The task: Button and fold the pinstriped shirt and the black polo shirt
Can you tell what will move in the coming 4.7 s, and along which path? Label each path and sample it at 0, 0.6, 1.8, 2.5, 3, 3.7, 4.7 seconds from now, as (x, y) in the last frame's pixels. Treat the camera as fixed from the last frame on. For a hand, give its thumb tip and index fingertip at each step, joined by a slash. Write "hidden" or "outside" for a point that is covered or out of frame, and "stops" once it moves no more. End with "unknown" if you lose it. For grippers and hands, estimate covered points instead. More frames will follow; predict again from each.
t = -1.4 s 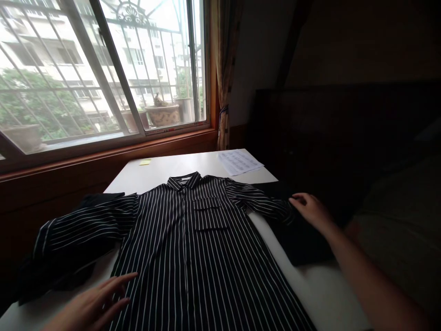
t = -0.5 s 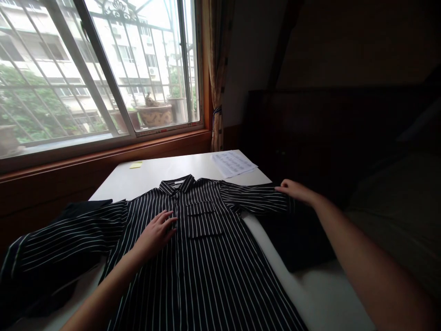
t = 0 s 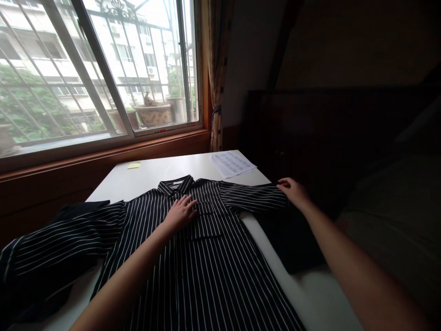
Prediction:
black pinstriped shirt: (179, 245) (179, 241) (184, 239) (184, 238) (183, 241) (184, 239) (183, 236)
left hand: (196, 212)/(197, 201) (196, 202)/(195, 192) (218, 200)/(217, 190) unknown
right hand: (277, 185)/(278, 183) (278, 177)/(279, 170) (280, 196)/(284, 184) (273, 168)/(278, 157) (270, 182)/(275, 171) (278, 185)/(278, 169) (281, 195)/(280, 187)

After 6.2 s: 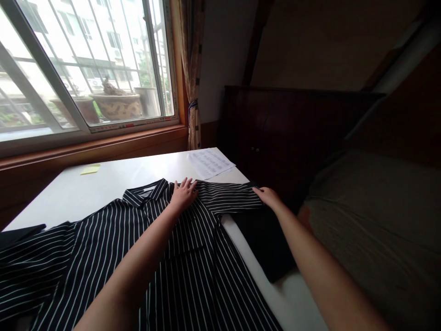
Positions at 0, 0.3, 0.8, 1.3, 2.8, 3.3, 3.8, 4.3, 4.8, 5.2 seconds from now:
black pinstriped shirt: (153, 257) (153, 258) (152, 257) (153, 256) (154, 262) (155, 263) (153, 265) (150, 269) (155, 263) (156, 261)
left hand: (197, 191)/(198, 182) (185, 193)/(186, 186) (180, 192)/(178, 183) (182, 193)/(184, 185) (102, 221)/(100, 211) (133, 232)/(136, 214) (197, 272)/(205, 247) (159, 261)/(167, 240) (150, 261)/(156, 243) (138, 246)/(142, 243)
right hand: (253, 190)/(256, 193) (246, 187)/(248, 186) (256, 188)/(260, 180) (226, 186)/(226, 178) (232, 193)/(235, 185) (249, 192)/(251, 187) unknown

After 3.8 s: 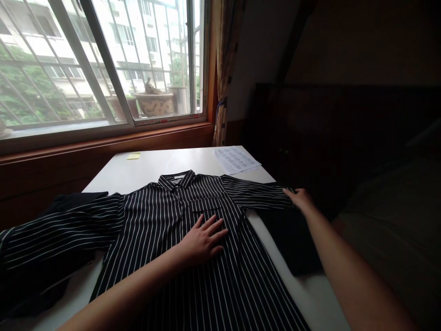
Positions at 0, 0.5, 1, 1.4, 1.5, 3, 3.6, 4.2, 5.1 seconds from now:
left hand: (223, 250)/(230, 230) (190, 235)/(196, 219) (182, 233)/(186, 221) (174, 219)/(176, 218) (171, 214)/(173, 215) (204, 223)/(207, 207) (197, 221)/(201, 206) (197, 220)/(200, 204) (166, 200)/(164, 191)

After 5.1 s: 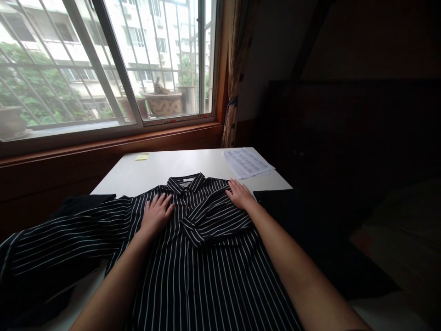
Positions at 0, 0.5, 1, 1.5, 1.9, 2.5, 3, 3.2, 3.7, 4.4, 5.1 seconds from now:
black pinstriped shirt: (187, 243) (189, 245) (188, 243) (188, 244) (188, 244) (190, 251) (191, 253) stops
left hand: (173, 205)/(172, 195) (171, 195)/(171, 190) (174, 193)/(171, 185) (174, 193)/(171, 185) (174, 193)/(170, 185) (225, 235)/(233, 218) (216, 256)/(226, 238) (213, 261)/(224, 243) (202, 231)/(207, 227) (201, 266)/(216, 255) (45, 253)/(41, 237)
right hand: (226, 191)/(229, 182) (220, 188)/(219, 182) (205, 188)/(208, 180) (215, 186)/(216, 179) (224, 212)/(223, 198) (229, 212)/(225, 199) (235, 207)/(234, 194) (235, 208)/(234, 194) (241, 205)/(237, 197) (214, 215)/(211, 202) (200, 225)/(199, 208)

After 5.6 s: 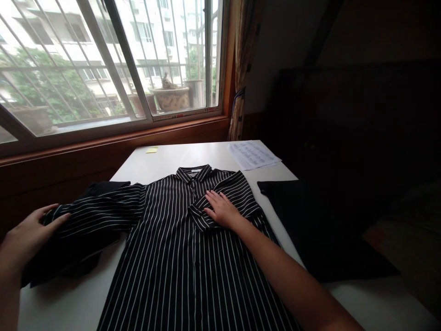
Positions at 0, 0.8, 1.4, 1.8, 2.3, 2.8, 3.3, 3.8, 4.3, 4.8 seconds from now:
left hand: (64, 210)/(55, 208) (155, 188)/(166, 177) (159, 230)/(168, 216) (149, 241)/(147, 217) (148, 243)/(151, 223) (154, 228)/(157, 213) (174, 191)/(168, 183) (173, 190)/(168, 182) unknown
right hand: (205, 209)/(205, 196) (205, 209)/(204, 196) (207, 208)/(204, 197) (197, 219)/(195, 206) (206, 208)/(205, 202) (210, 215)/(208, 208) (211, 217)/(208, 208) (200, 213)/(196, 204) (191, 239)/(187, 217) (198, 241)/(192, 219)

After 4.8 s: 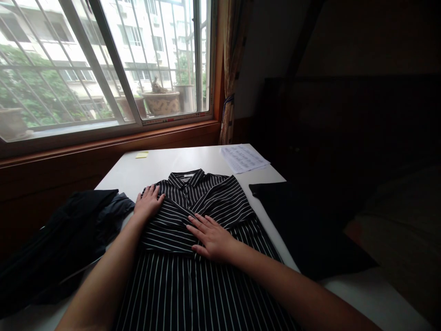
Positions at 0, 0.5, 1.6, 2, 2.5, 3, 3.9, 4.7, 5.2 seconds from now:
right hand: (192, 250)/(186, 227) (198, 197)/(197, 186) unknown

